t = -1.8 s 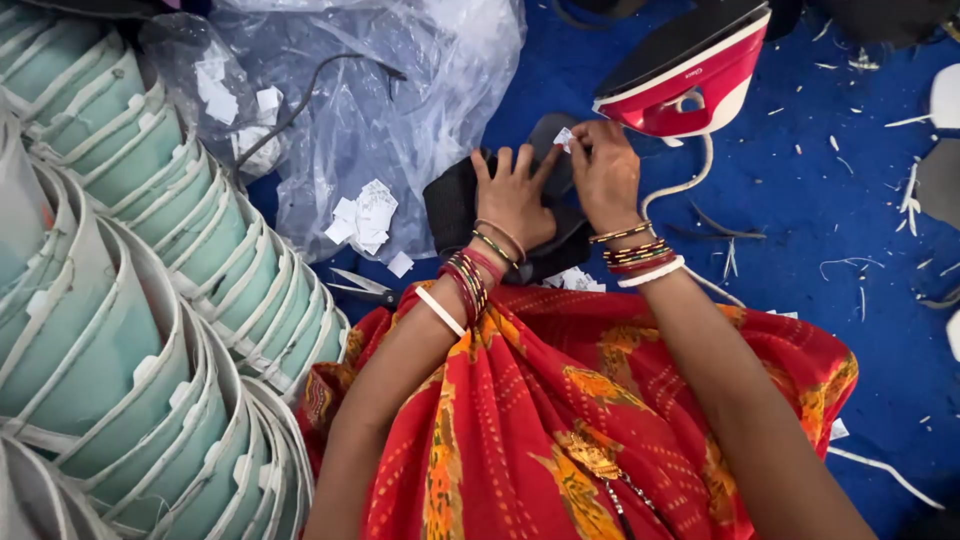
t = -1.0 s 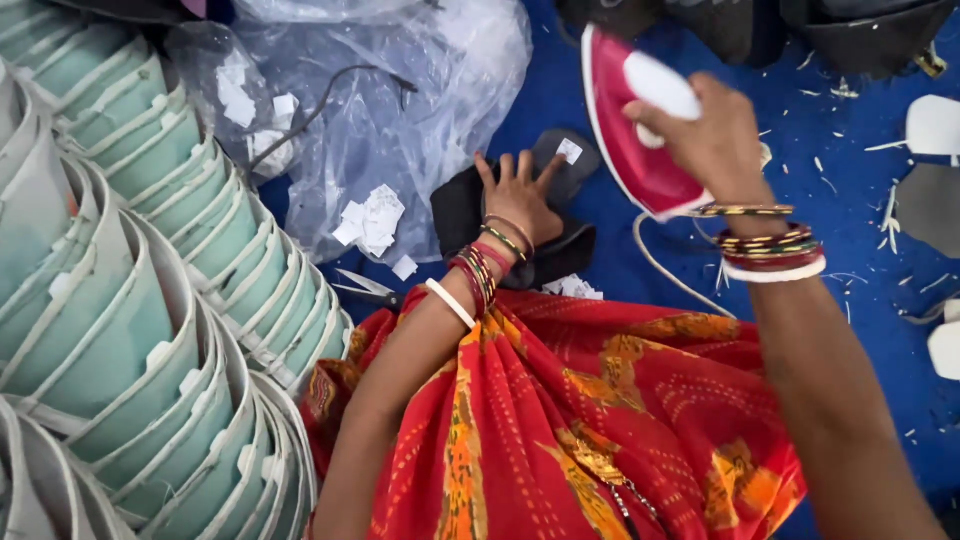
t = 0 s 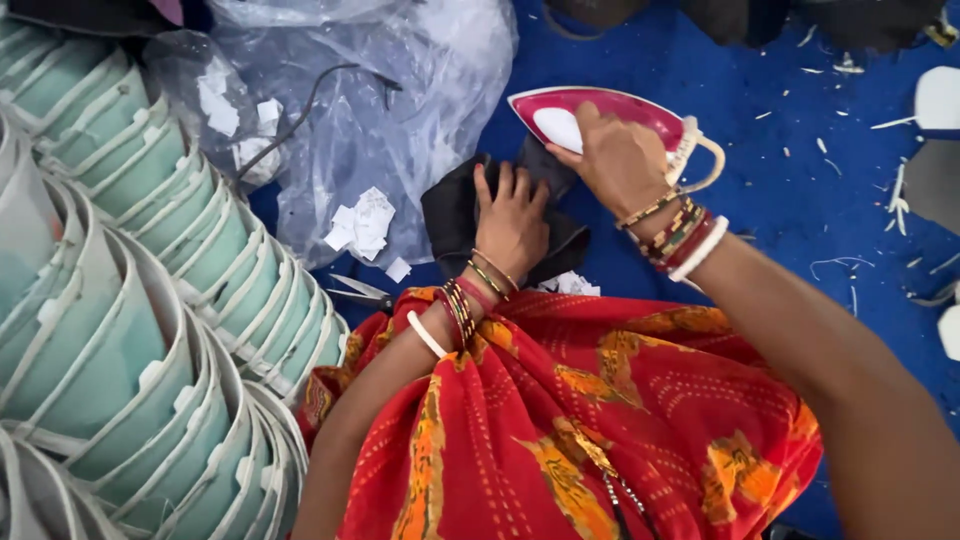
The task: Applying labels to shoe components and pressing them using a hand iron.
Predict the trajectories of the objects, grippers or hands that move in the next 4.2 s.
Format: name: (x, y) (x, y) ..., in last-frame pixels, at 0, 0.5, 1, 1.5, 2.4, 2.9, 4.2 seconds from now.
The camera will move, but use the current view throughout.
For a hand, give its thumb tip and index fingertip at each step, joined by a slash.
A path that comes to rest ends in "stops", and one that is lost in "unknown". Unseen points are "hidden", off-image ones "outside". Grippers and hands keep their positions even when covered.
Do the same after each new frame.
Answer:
red and white hand iron: (600, 132) (614, 131) (604, 123) (675, 104) (687, 106) stops
black shoe upper with grey lining: hidden hidden hidden hidden outside hidden (466, 50)
left hand: (544, 224)/(543, 181) (541, 220)/(541, 178) (537, 215)/(539, 174) (546, 272)/(564, 183) (460, 147)/(470, 62) (465, 146)/(479, 90) (471, 164)/(345, 69)
right hand: (552, 143)/(586, 121) (562, 161)/(600, 135) (552, 136)/(592, 111) (756, 113)/(719, 109) outside unknown

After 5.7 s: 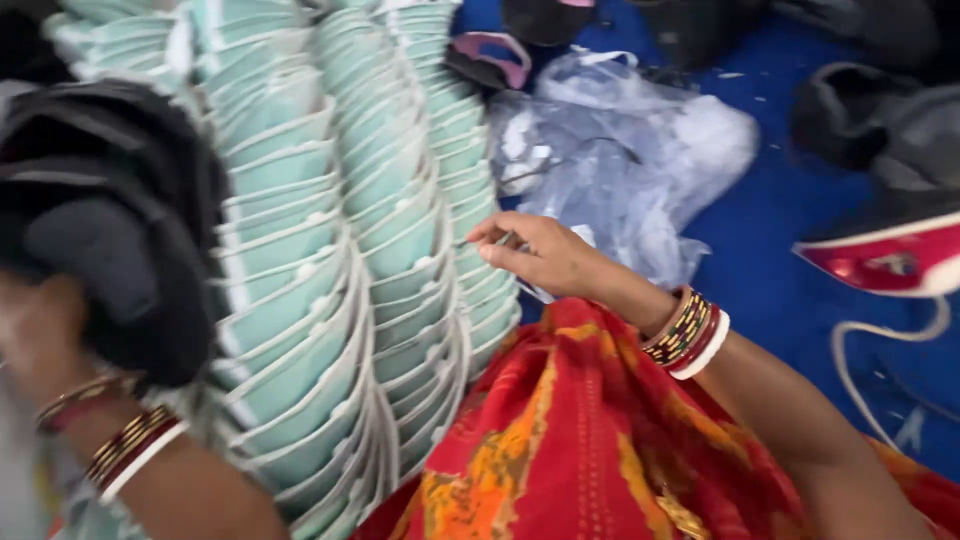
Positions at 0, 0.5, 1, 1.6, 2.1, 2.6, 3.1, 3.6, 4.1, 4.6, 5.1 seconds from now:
red and white hand iron: (888, 247) (888, 247) (888, 247) (888, 247) (888, 247) (888, 247) (888, 247) (888, 247) (888, 247) (888, 247) (857, 231)
black shoe upper with grey pattern: (922, 143) (913, 132) outside (705, 270) (684, 228) (661, 318) (668, 295) (658, 304) (660, 306) (650, 312) (651, 312)
small white label: hidden hidden hidden hidden hidden hidden hidden (725, 371) (733, 302) (700, 273) (705, 267)
right hand: (485, 252)/(472, 238) (931, 89)/outside outside (769, 249)/(764, 234) (711, 272)/(725, 232) (668, 290)/(657, 257) (725, 362)/(733, 347) (741, 369)/(738, 361) (742, 290)/(739, 286) (707, 265)/(708, 261) (851, 267)/(898, 257)

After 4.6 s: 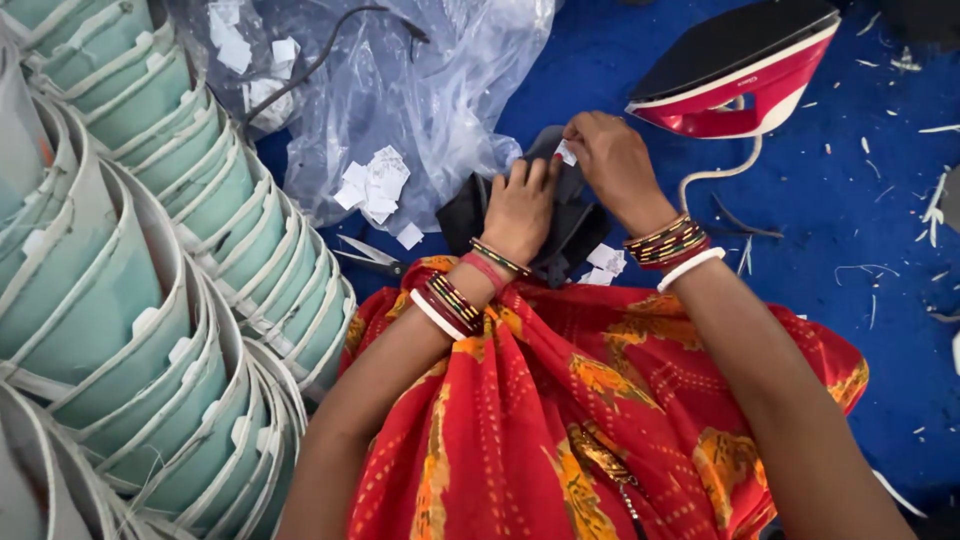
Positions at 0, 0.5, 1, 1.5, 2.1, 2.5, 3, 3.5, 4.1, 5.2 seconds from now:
red and white hand iron: (738, 75) (732, 71) (632, 152) (623, 139) (626, 136) (629, 109) (645, 91) (736, 52) (728, 83) (728, 83)
black shoe upper with grey pattern: (522, 210) (524, 209) (526, 218) (528, 208) (527, 206) (526, 208) (549, 200) (563, 205) outside hidden
left hand: (544, 197)/(557, 155) (542, 195)/(554, 150) (545, 198)/(554, 154) (549, 203)/(547, 181) (551, 206)/(552, 186) (549, 224)/(547, 187) (547, 233)/(527, 123) (551, 195)/(549, 181) (446, 93)/(493, 85) (471, 105)/(493, 80)
right hand: (572, 145)/(572, 139) (723, 114)/(767, 89) (580, 161)/(629, 136) (566, 145)/(609, 122) (569, 148)/(614, 125) (576, 119)/(620, 99) (613, 73)/(664, 60) (818, 79)/(784, 60) (722, 172)/(726, 145) (851, 8)/outside

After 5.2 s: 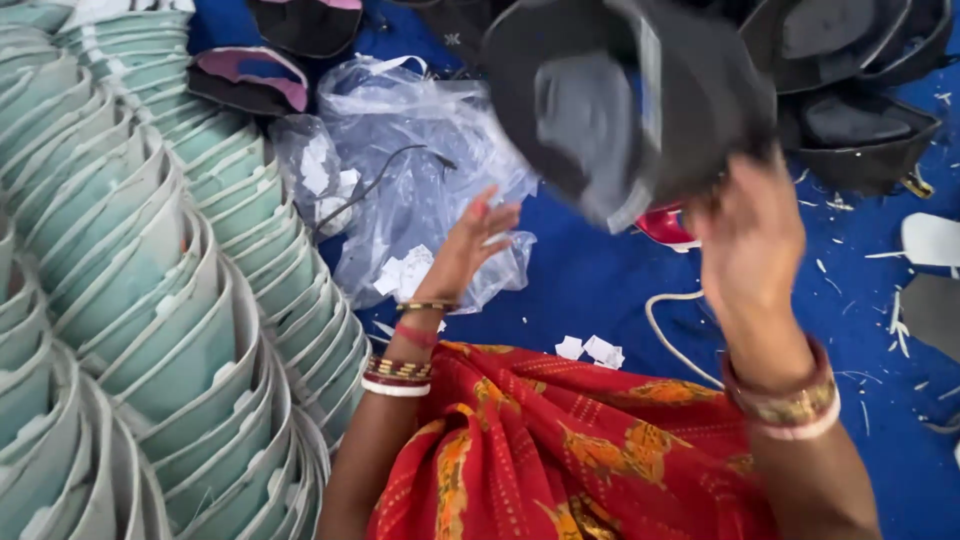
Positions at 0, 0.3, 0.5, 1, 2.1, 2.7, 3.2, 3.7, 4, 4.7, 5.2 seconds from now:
red and white hand iron: (667, 225) (667, 225) (667, 225) (667, 225) (667, 225) (667, 225) (667, 225) (667, 225) (667, 225) (656, 212) (620, 246)
black shoe upper with grey collar: (630, 105) (571, 220) (557, 231) (531, 288) (539, 275) (541, 278) (520, 293) stops
small white label: hidden hidden hidden hidden (414, 252) (430, 256) (572, 257) (572, 256) (564, 254) (573, 253) (573, 253)
left hand: (488, 218)/(504, 200) (438, 180)/(485, 171) (476, 213)/(488, 198) (556, 303)/(563, 264) (565, 299)/(564, 265) (564, 300)/(565, 272) (545, 303)/(556, 271) (544, 304)/(561, 263) (547, 308)/(565, 258) (548, 309)/(566, 258) (547, 307)/(560, 273)
right hand: (737, 161)/(724, 136) (685, 283)/(694, 246) (593, 310)/(625, 240) (591, 280)/(565, 245) (419, 242)/(415, 236) (436, 253)/(434, 238) (581, 253)/(578, 247) (576, 252)/(569, 243) (567, 249)/(561, 245) (656, 211)/(677, 202) (581, 244)/(620, 233)

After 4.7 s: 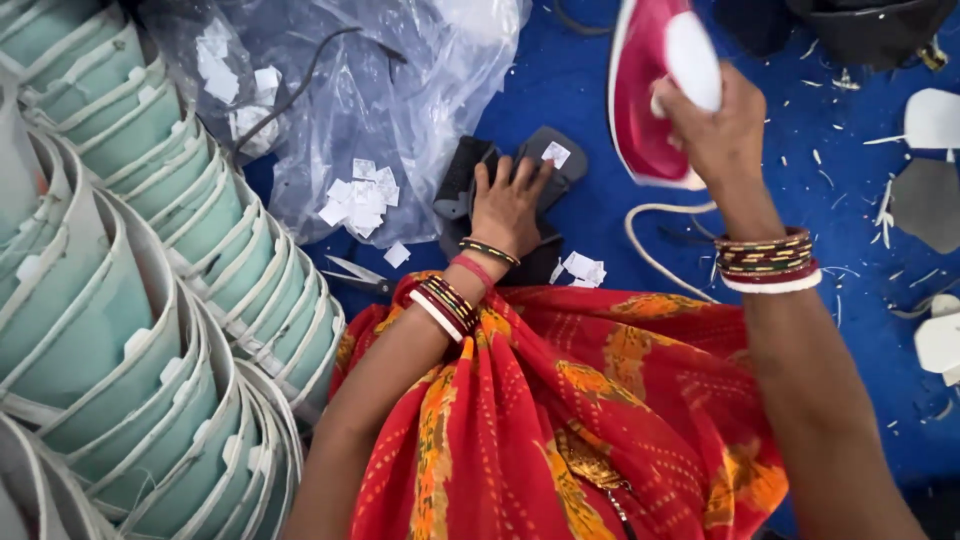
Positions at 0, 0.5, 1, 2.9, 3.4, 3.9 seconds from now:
red and white hand iron: (660, 93) (615, 138) (599, 141) (714, 85) stops
black shoe upper with grey tongue: hidden hidden hidden outside outside (526, 235)
left hand: (530, 219)/(549, 161) (529, 217)/(543, 178) (531, 218)/(540, 189) outside outside (504, 174)/(544, 107)
right hand: (656, 95)/(679, 85) (569, 141)/(612, 126) (555, 151)/(594, 137) unknown

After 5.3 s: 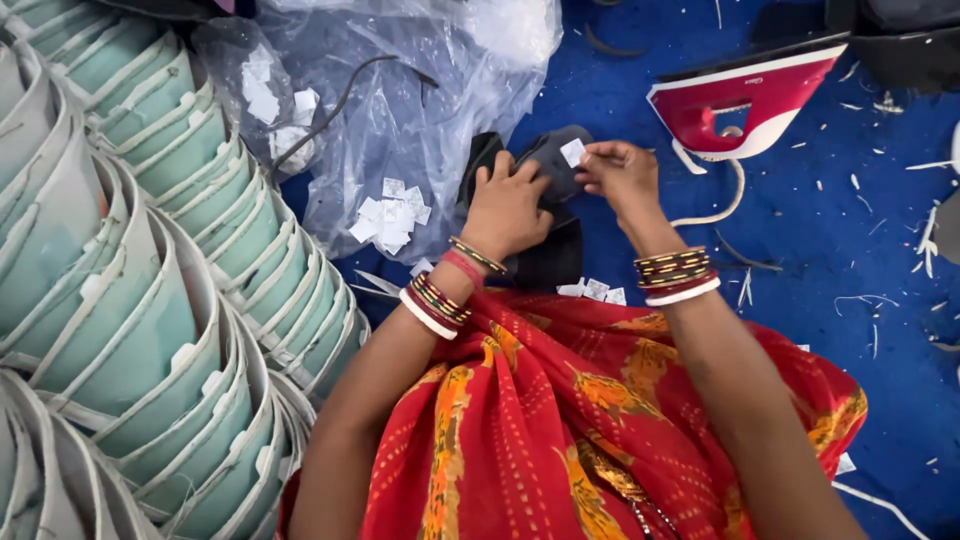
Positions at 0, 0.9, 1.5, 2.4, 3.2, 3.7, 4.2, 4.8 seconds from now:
red and white hand iron: (742, 99) (742, 99) (618, 166) (613, 147) (620, 169) (695, 52) (735, 107) (735, 107)
left hand: (543, 217)/(545, 184) (550, 206)/(569, 158) (547, 211)/(561, 164) (526, 232)/(521, 153) (520, 239)/(506, 126) (522, 237)/(519, 147) (533, 226)/(524, 134) outside
right hand: (584, 156)/(584, 150) (691, 160)/(743, 155) (585, 148)/(628, 140) (570, 134)/(610, 131) (583, 136)/(614, 127) (744, 28)/(718, 37) (771, 169)/(759, 158) (868, 192)/(869, 185)

